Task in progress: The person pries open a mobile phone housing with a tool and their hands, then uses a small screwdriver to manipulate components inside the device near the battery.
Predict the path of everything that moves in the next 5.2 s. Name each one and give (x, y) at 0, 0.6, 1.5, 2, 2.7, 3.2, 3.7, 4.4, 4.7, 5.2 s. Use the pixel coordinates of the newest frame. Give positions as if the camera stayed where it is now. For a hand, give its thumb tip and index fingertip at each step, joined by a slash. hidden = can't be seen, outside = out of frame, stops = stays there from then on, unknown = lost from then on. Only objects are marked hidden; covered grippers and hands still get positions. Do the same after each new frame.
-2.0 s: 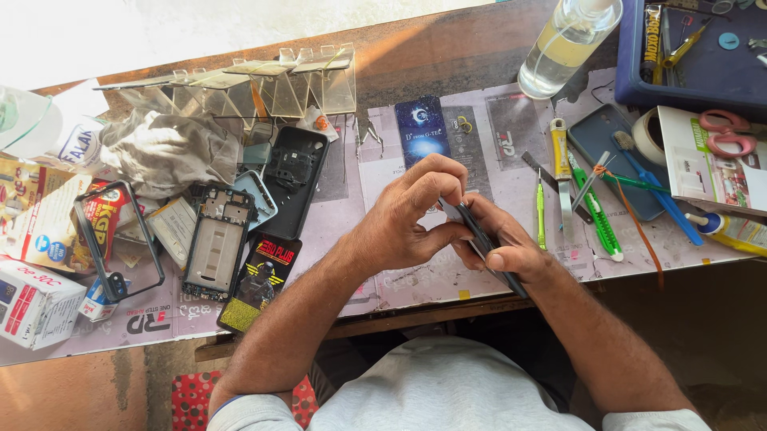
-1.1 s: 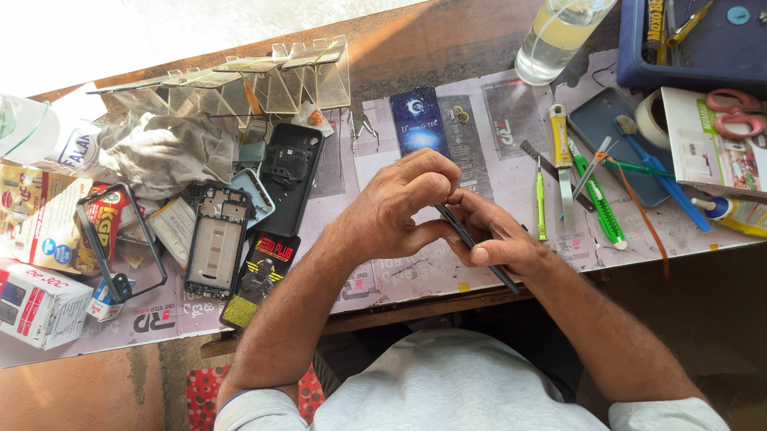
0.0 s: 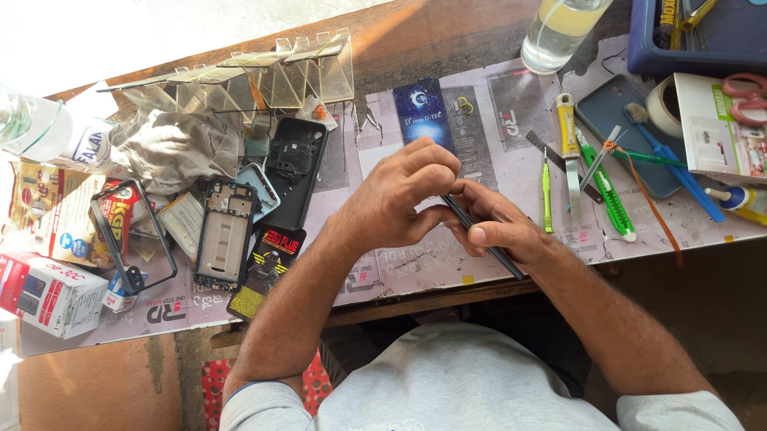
smartphone body with black battery: (479, 235) (475, 231) (475, 228) (444, 185) (447, 175) (460, 184) (476, 195) (486, 224) (479, 220) (467, 205)
dark phone back cover: (477, 236) (473, 232) (471, 230) (432, 179) (436, 175) (452, 188) (472, 204) (484, 227) (476, 224) (463, 208)
left hand: (451, 217)/(441, 188) (445, 212)/(443, 187) (474, 240)/(470, 214) (490, 263)/(491, 263) (491, 272)/(488, 267) (490, 261)/(497, 246) (469, 189)/(440, 161) (478, 232)/(446, 209) (471, 228)/(443, 206) (466, 217)/(456, 187)
right hand: (477, 231)/(436, 198) (474, 226)/(434, 191) (478, 186)/(437, 172) (462, 209)/(439, 162) (456, 202)/(444, 159) (463, 189)/(425, 181) (477, 270)/(443, 180) (450, 252)/(446, 196) (453, 252)/(444, 196) (452, 242)/(441, 180)

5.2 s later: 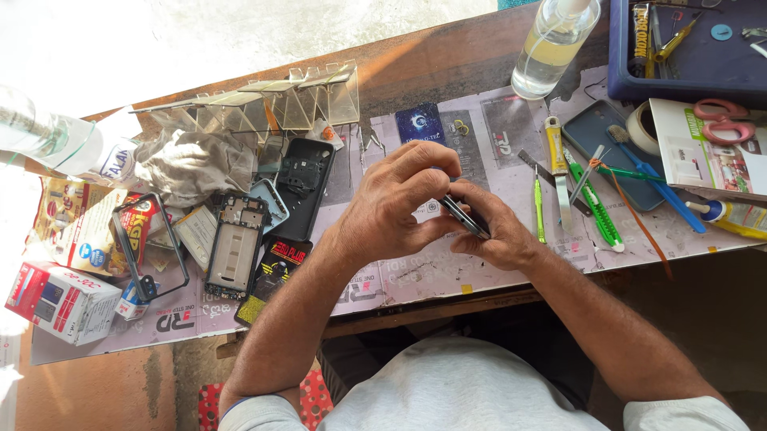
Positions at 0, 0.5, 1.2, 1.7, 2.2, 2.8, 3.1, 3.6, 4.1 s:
smartphone body with black battery: (464, 215) (467, 213) (466, 223) (473, 223) (467, 216) (463, 204) (459, 200) (449, 183) (439, 179)
dark phone back cover: (460, 218) (465, 216) (462, 224) (470, 224) (464, 217) (461, 205) (457, 201) (446, 183) (435, 179)
left hand: (462, 225)/(451, 195) (462, 214)/(456, 192) (454, 218)/(439, 193) (453, 203)/(447, 183) (468, 233)/(452, 194) (494, 259)/(481, 224) (482, 252)/(484, 234) (487, 255)/(481, 245) (484, 248)/(481, 254)
right hand: (451, 253)/(440, 195) (451, 238)/(439, 204) (467, 246)/(434, 189) (478, 215)/(436, 181) (490, 186)/(439, 174) (491, 175)/(450, 176) (491, 178)/(454, 181) (485, 164)/(444, 186) (467, 202)/(446, 166)

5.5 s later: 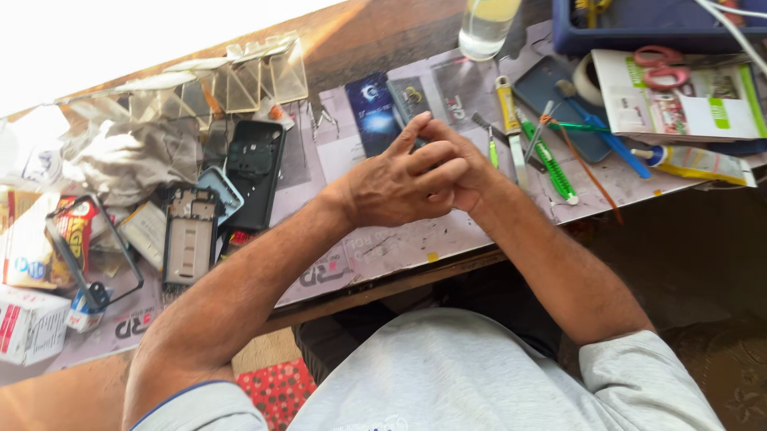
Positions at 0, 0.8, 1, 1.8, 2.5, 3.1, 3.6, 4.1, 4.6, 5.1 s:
smartphone body with black battery: (419, 146) (423, 132) (409, 137) (411, 139) (407, 143) (425, 150) (420, 154) (369, 128) (381, 141) (403, 157)
dark phone back cover: hidden (417, 134) (404, 139) (405, 141) (397, 149) (416, 170) (409, 156) (363, 132) (378, 144) (399, 159)
left hand: (439, 195)/(436, 198) (414, 127)/(360, 68) (400, 107)/(374, 75) (397, 113)/(380, 77) (394, 121)/(375, 82) (428, 235)/(423, 118) (421, 192)/(423, 117) (368, 111)/(363, 89) (366, 107)/(360, 70) (418, 179)/(407, 96)
right hand: (429, 121)/(413, 132) (434, 136)/(404, 117) (420, 144)/(393, 117) (417, 144)/(389, 117) (414, 150)/(390, 126) (427, 126)/(381, 136) (433, 116)/(385, 143) (389, 200)/(395, 118) (395, 186)/(393, 104) (415, 158)/(399, 109)

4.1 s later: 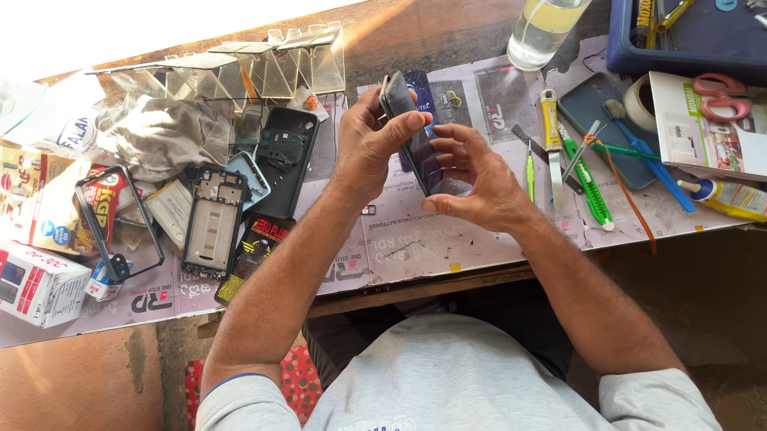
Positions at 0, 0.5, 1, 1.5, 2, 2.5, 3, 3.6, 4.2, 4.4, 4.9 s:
smartphone body with black battery: (412, 134) (423, 148) (448, 168) (447, 171) (449, 175) (447, 176) (438, 154) (446, 163) (451, 176) (445, 170) (444, 160)
dark phone back cover: (406, 138) (420, 151) (444, 169) (444, 172) (445, 176) (443, 177) (431, 158) (442, 167) (445, 180) (440, 173) (441, 161)
left hand: (418, 118)/(411, 95) (416, 114)/(411, 75) (463, 192)/(459, 107) (463, 202)/(458, 111) (464, 214)/(463, 121) (462, 211)/(458, 123) (440, 177)/(422, 108) (434, 172)/(403, 134) (430, 172)/(422, 157) (438, 170)/(429, 153) (438, 131)/(417, 95)
right hand: (424, 208)/(438, 127) (432, 195)/(439, 112) (460, 170)/(449, 119) (461, 172)/(452, 124) (452, 185)/(456, 133) (456, 182)/(456, 134) (436, 221)/(452, 111) (454, 225)/(439, 138) (452, 222)/(437, 148) (456, 216)/(437, 145) (465, 176)/(437, 131)

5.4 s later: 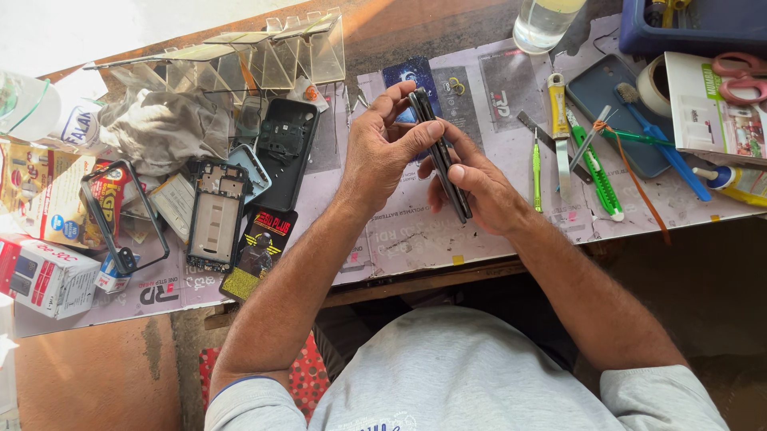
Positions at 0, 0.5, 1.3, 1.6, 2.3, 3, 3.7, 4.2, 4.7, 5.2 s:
smartphone body with black battery: (442, 154) (454, 142) (468, 156) (476, 162) (480, 164) (480, 164) (480, 164) (480, 164) (457, 160) (458, 165)
dark phone back cover: (436, 157) (412, 148) (377, 152) (332, 161) (298, 187) (357, 187) (370, 175) (363, 170) stops
small SIM card tray: hidden hidden hidden hidden (345, 193) (362, 207) (355, 193) (355, 193) hidden hidden
small lime-green screwdriver: (536, 170) (536, 170) (536, 170) (536, 170) (536, 170) (536, 170) (536, 170) (543, 180) (551, 192) (516, 176)
left hand: (434, 125)/(413, 85) (404, 106)/(419, 98) (372, 130)/(378, 130) (331, 136)/(333, 121) (299, 165)/(299, 150) (348, 162)/(347, 153) (348, 155)/(344, 146) (486, 229)/(486, 168) (446, 215)/(477, 173) (444, 204)/(458, 164)
right hand: (457, 167)/(433, 123) (464, 162)/(434, 130) (482, 161)/(472, 136) (489, 171)/(498, 149) (373, 195)/(372, 184) (394, 203)/(396, 195) (395, 197)/(396, 190) (545, 168)/(546, 151) (524, 201)/(522, 188) (504, 190)/(542, 144)

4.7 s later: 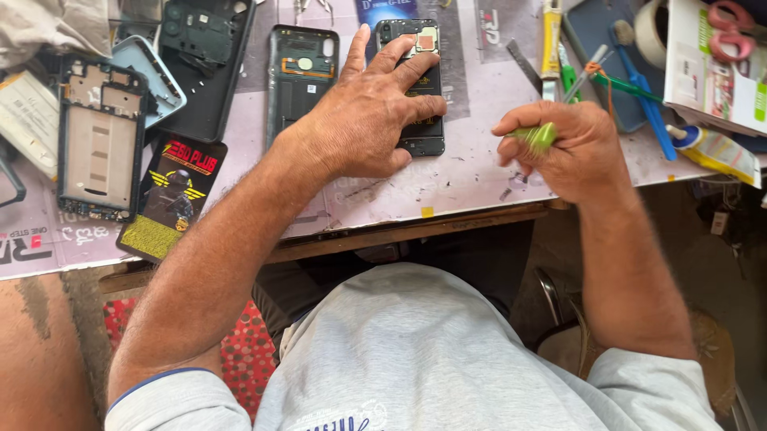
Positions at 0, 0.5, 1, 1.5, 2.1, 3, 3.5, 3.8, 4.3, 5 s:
smartphone body with black battery: (412, 89) (413, 95) (413, 98) stops
small lime-green screwdriver: (531, 138) (493, 115) (488, 121) (482, 123) (458, 129) (460, 128) (459, 129) (465, 134) (462, 133) (470, 130)
left hand: (400, 157)/(441, 107) (399, 143)/(419, 94) (397, 147)/(418, 97) (397, 148)/(419, 98) (394, 137)/(419, 101) (393, 140)/(419, 102) (393, 138)/(414, 103) (393, 130)/(405, 91) (399, 131)/(407, 103) (397, 134)/(408, 100)
right hand: (500, 147)/(498, 130) (475, 131)/(535, 80) (469, 137)/(520, 89) (468, 137)/(509, 97) (467, 136)/(477, 116) (466, 138)/(474, 115) (465, 142)/(476, 120) (474, 144)/(484, 125) (468, 146)/(479, 128) (471, 144)/(482, 120)

